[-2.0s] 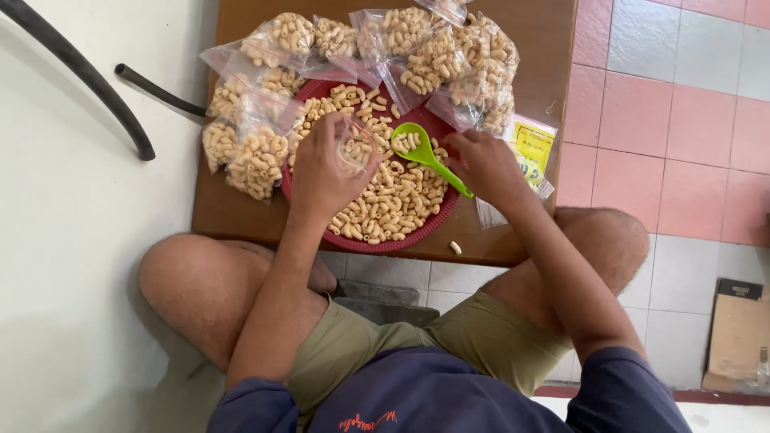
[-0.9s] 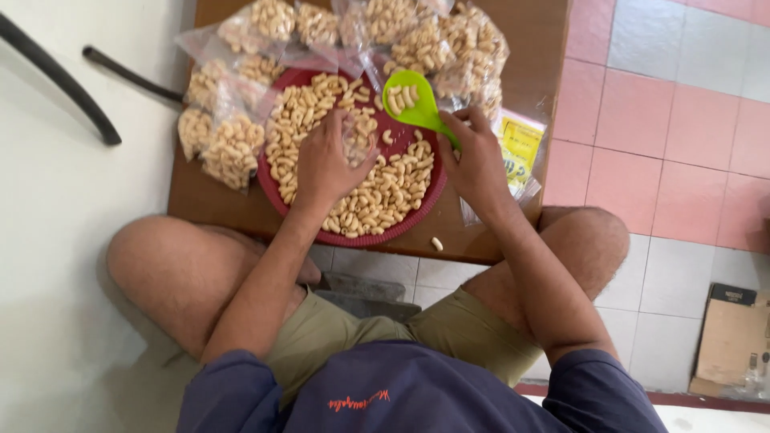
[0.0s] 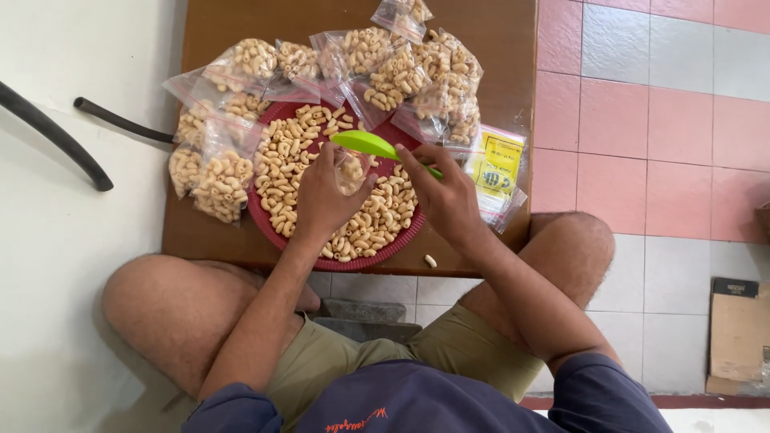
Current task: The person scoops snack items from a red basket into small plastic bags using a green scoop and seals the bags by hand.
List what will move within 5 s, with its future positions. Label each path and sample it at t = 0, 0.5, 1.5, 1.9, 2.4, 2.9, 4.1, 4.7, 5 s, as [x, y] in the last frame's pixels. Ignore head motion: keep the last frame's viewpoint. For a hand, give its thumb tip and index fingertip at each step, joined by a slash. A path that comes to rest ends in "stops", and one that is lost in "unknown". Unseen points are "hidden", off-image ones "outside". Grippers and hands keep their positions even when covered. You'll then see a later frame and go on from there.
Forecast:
green plastic scoop: [378, 148] [391, 135] [376, 138] [379, 131] [382, 125] [377, 129] [368, 136] [363, 143] [368, 139]
small clear zip bag of snacks: [349, 171] [335, 168] [324, 169] [331, 171] [332, 172] [338, 172] stops
left hand: [380, 183]/[345, 155] [368, 177]/[327, 140] [350, 178]/[315, 146] [357, 181]/[321, 147] [357, 182]/[321, 147] [361, 183]/[326, 147] [363, 187]/[331, 152] [372, 187]/[340, 152] [369, 186]/[338, 153]
right hand: [415, 169]/[400, 153] [421, 165]/[407, 142] [405, 165]/[393, 142] [410, 160]/[398, 137] [413, 156]/[403, 132] [407, 161]/[401, 138] [403, 165]/[394, 143] [398, 168]/[388, 149] [404, 163]/[394, 143]

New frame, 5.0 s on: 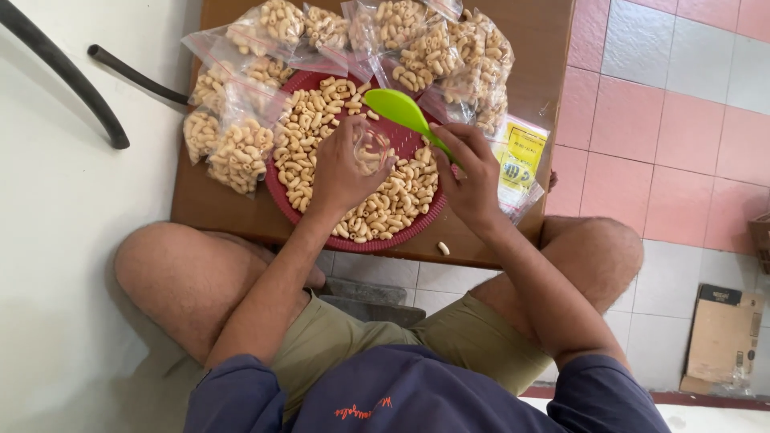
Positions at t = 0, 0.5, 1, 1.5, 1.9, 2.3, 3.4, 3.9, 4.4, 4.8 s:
green plastic scoop: [405, 117] [392, 130] [404, 121] [354, 125] [396, 118] [357, 145] [384, 109] [350, 151] [386, 119] [363, 114]
small clear zip bag of snacks: [369, 149] [354, 145] [343, 141] [333, 143] [324, 132] [313, 130] [319, 132] [276, 122] [315, 127] [325, 132]
left hand: [397, 166]/[368, 130] [393, 161]/[353, 117] [376, 155]/[343, 116] [353, 148]/[323, 112] [355, 141]/[316, 101] [350, 142]/[308, 109] [345, 134]/[310, 112] [304, 113]/[277, 103] [340, 129]/[311, 108] [348, 136]/[318, 118]
right hand: [437, 145]/[432, 123] [420, 153]/[409, 136] [430, 159]/[421, 130] [391, 170]/[382, 141] [417, 147]/[410, 127] [373, 171]/[365, 150] [411, 153]/[408, 123] [373, 167]/[360, 151] [410, 160]/[402, 133] [400, 157]/[391, 129]

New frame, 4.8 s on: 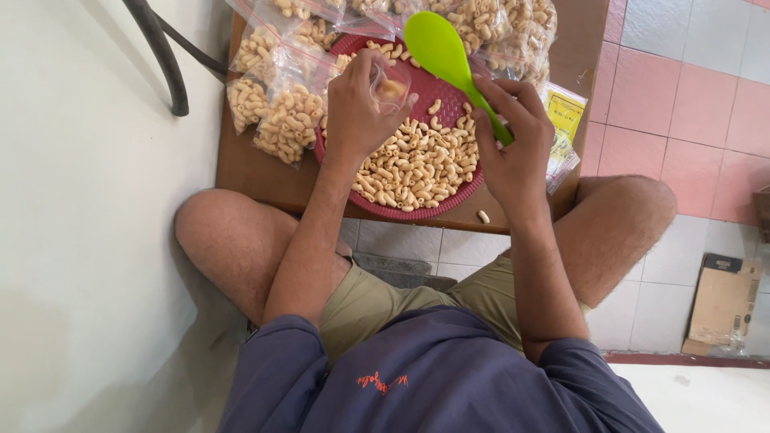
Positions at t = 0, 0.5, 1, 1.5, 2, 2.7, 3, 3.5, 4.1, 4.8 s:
green plastic scoop: [448, 63] [440, 65] [413, 91] [448, 61] [404, 124] [441, 62] [457, 62] [414, 128] [446, 64] [460, 81]
small clear zip bag of snacks: [390, 88] [379, 81] [364, 77] [360, 76] [358, 76] [387, 86] [381, 86] [375, 84] [383, 84] [366, 79]
left hand: [412, 92]/[386, 72] [404, 84]/[379, 63] [389, 76]/[362, 59] [384, 74]/[357, 57] [383, 75]/[353, 58] [409, 97]/[381, 76] [406, 94]/[380, 66] [396, 86]/[372, 63] [403, 97]/[380, 69] [388, 80]/[370, 59]
right hand: [482, 108]/[477, 77] [463, 95]/[453, 89] [437, 121]/[427, 99] [474, 102]/[470, 73] [428, 140]/[414, 122] [474, 108]/[468, 79] [485, 103]/[483, 74] [438, 145]/[426, 127] [478, 109]/[473, 81] [487, 115]/[483, 88]

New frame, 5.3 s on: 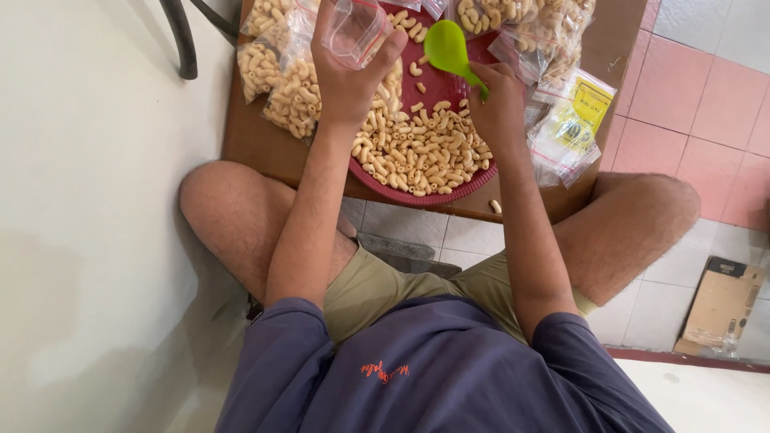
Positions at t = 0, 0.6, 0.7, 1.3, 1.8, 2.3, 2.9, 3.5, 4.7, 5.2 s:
green plastic scoop: [452, 53] [429, 87] [443, 78] [473, 39] [483, 53] [425, 110] [466, 36] [512, 81] [472, 34] [511, 61]
small clear zip bag of snacks: [356, 31] [367, 39] [377, 40] [406, 59] [396, 49] [388, 50] [403, 51] [398, 51] [409, 57] [402, 50]
left hand: [401, 37]/outside [401, 31]/[380, 13] [409, 36]/[387, 14] [437, 72]/[416, 35] [421, 58]/[407, 26] [417, 51]/[398, 23] [425, 66]/[409, 35] [418, 64]/[402, 29] [432, 75]/[410, 40] [422, 64]/[407, 30]
right hand: [477, 87]/[472, 60] [461, 116]/[447, 96] [474, 113]/[462, 87] [512, 90]/[507, 53] [513, 96]/[510, 62] [454, 129]/[440, 111] [499, 86]/[495, 50] [543, 112]/[532, 86] [510, 83]/[506, 49] [541, 102]/[536, 70]

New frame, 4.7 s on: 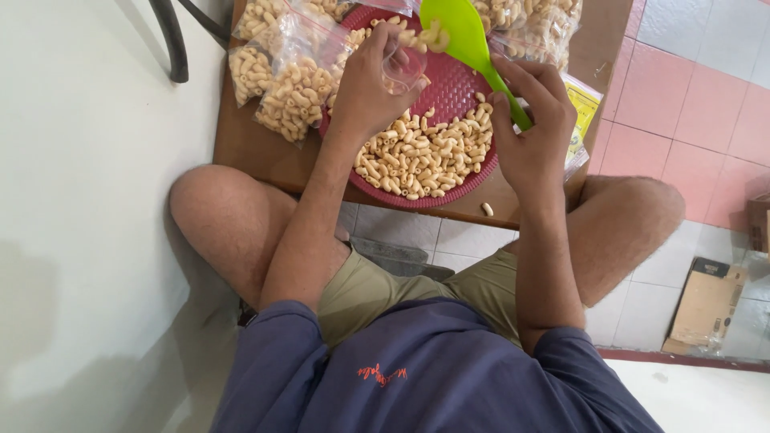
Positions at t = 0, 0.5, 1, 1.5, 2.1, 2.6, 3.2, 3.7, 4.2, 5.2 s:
green plastic scoop: [466, 43] [503, 69] [469, 185] [429, 138] [443, 99] [482, 58] [491, 68] [442, 94] [474, 48] [445, 86]
small clear zip bag of snacks: [403, 65] [397, 58] [396, 58] [388, 58] [389, 61] [405, 69] [400, 65] [395, 62] [409, 69] [396, 61]
left hand: [426, 83]/[405, 48] [416, 72]/[402, 38] [418, 71]/[402, 39] [412, 65]/[395, 35] [413, 67]/[395, 37] [423, 85]/[413, 48] [423, 78]/[408, 40] [418, 73]/[400, 38] [429, 86]/[413, 50] [421, 72]/[401, 39]
right hand: [503, 91]/[499, 59] [533, 109]/[527, 78] [517, 199]/[491, 183] [462, 163]/[448, 148] [467, 130]/[460, 109] [507, 110]/[506, 78] [511, 106]/[514, 78] [469, 126]/[459, 102] [505, 101]/[503, 71] [472, 124]/[460, 99]

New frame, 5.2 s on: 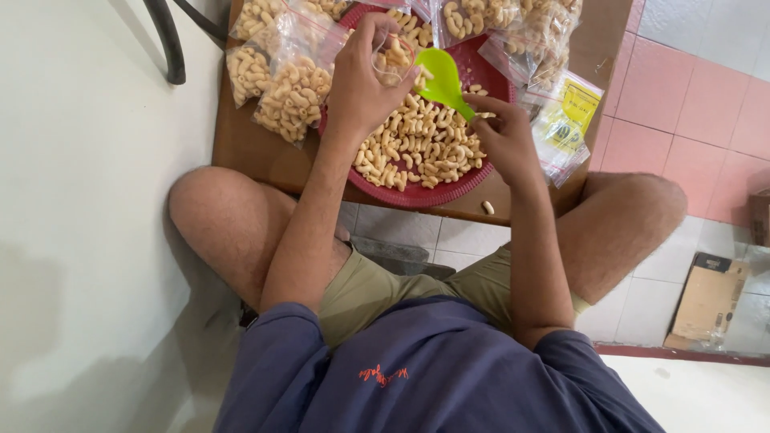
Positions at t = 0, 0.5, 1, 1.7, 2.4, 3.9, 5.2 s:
green plastic scoop: [443, 83] [469, 40] [467, 64] [498, 48] [565, 63] [593, 81] [593, 81]
small clear zip bag of snacks: [393, 58] [400, 62] [386, 54] [399, 74] [427, 67] [520, 51] [474, 74]
left hand: [419, 69]/[398, 36] [423, 73]/[404, 41] [413, 62]/[389, 31] [425, 86]/[404, 49] [454, 81]/[442, 38] [536, 91]/[521, 16] [500, 84]/[472, 28]
right hand: [470, 121]/[459, 96] [500, 96]/[498, 62] [485, 100]/[482, 72] [513, 96]/[503, 64] [541, 100]/[529, 73] [498, 97]/[498, 59] [464, 115]/[446, 103]

